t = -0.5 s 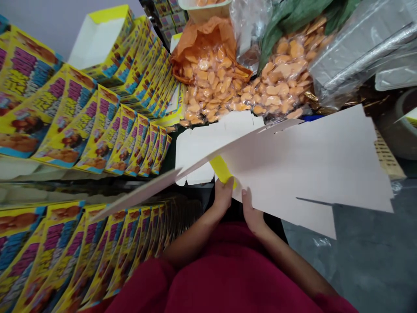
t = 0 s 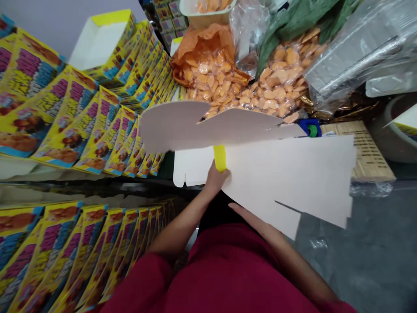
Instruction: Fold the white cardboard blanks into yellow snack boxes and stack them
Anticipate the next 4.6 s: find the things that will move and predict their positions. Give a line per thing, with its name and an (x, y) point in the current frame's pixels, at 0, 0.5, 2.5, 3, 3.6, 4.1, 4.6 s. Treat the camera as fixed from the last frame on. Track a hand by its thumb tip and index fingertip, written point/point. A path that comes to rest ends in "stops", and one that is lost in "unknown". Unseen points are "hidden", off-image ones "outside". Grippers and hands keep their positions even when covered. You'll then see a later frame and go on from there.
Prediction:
white and yellow cardboard box blank: (264, 165) hidden (246, 161) (244, 160) stops
left hand: (226, 173)/(224, 169) (209, 146)/(204, 139) (227, 189)/(230, 184) (218, 196)/(225, 188) (225, 184)/(228, 183) (225, 178)/(228, 175) (237, 183)/(234, 183)

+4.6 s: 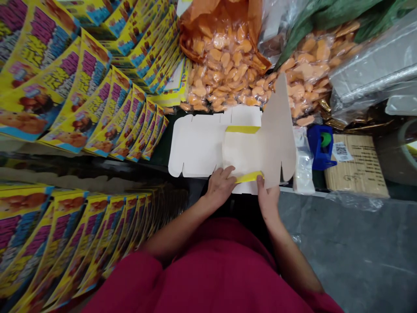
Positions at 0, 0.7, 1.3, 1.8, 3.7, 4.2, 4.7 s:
white and yellow cardboard box blank: (248, 154) (260, 146) (252, 177) (248, 185) outside outside outside
left hand: (238, 181)/(234, 180) (241, 202)/(233, 174) (252, 202)/(233, 157) (247, 208)/(225, 171) unknown
right hand: (258, 179)/(265, 170) (270, 175)/(272, 171) (265, 173)/(263, 169) (261, 170)/(260, 165) unknown

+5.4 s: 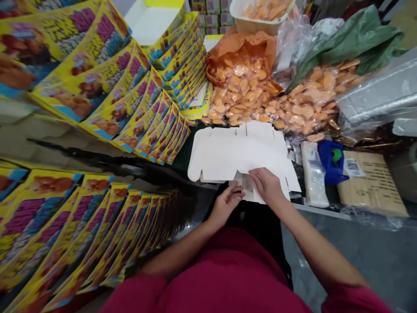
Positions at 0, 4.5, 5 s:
white and yellow cardboard box blank: (241, 156) (260, 153) (274, 145)
left hand: (241, 198)/(242, 189) (242, 174)/(236, 170) (248, 171)/(241, 167)
right hand: (252, 176)/(249, 179) (257, 187)/(263, 178) (260, 182)/(268, 173)

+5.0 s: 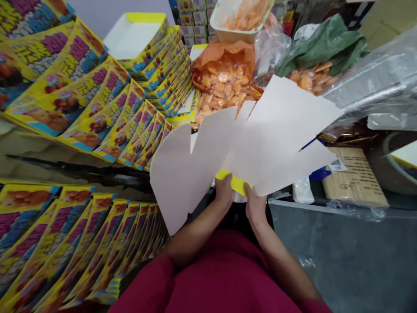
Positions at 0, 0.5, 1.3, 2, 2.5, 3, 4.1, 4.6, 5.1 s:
white and yellow cardboard box blank: (251, 148) (255, 149) (267, 160) (267, 165) (260, 161) (253, 164) (239, 166) (239, 161) (241, 173)
left hand: (234, 174)/(228, 170) (235, 174)/(230, 172) (248, 180)/(244, 175) (245, 184)/(242, 179) (226, 155)/(231, 159) (211, 162)/(210, 153) (223, 193)/(222, 192) (232, 182)/(228, 185) (228, 216)/(232, 204)
right hand: (246, 184)/(255, 174) (251, 185)/(258, 179) (256, 194)/(258, 186) (255, 201)/(256, 191) (299, 183)/(294, 171) (276, 188)/(275, 182) (263, 184)/(268, 178) (244, 173)/(249, 170) (259, 191)/(260, 188)

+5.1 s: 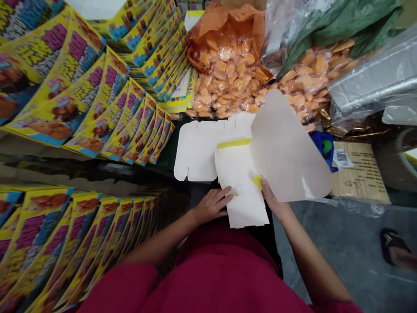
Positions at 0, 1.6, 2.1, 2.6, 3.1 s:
white and yellow cardboard box blank: (242, 168) (258, 175) (250, 177) (246, 188) (239, 195)
left hand: (228, 211)/(232, 199) (223, 191)/(226, 190) (216, 185)/(222, 176) (219, 174)/(211, 158) (219, 169)/(216, 165)

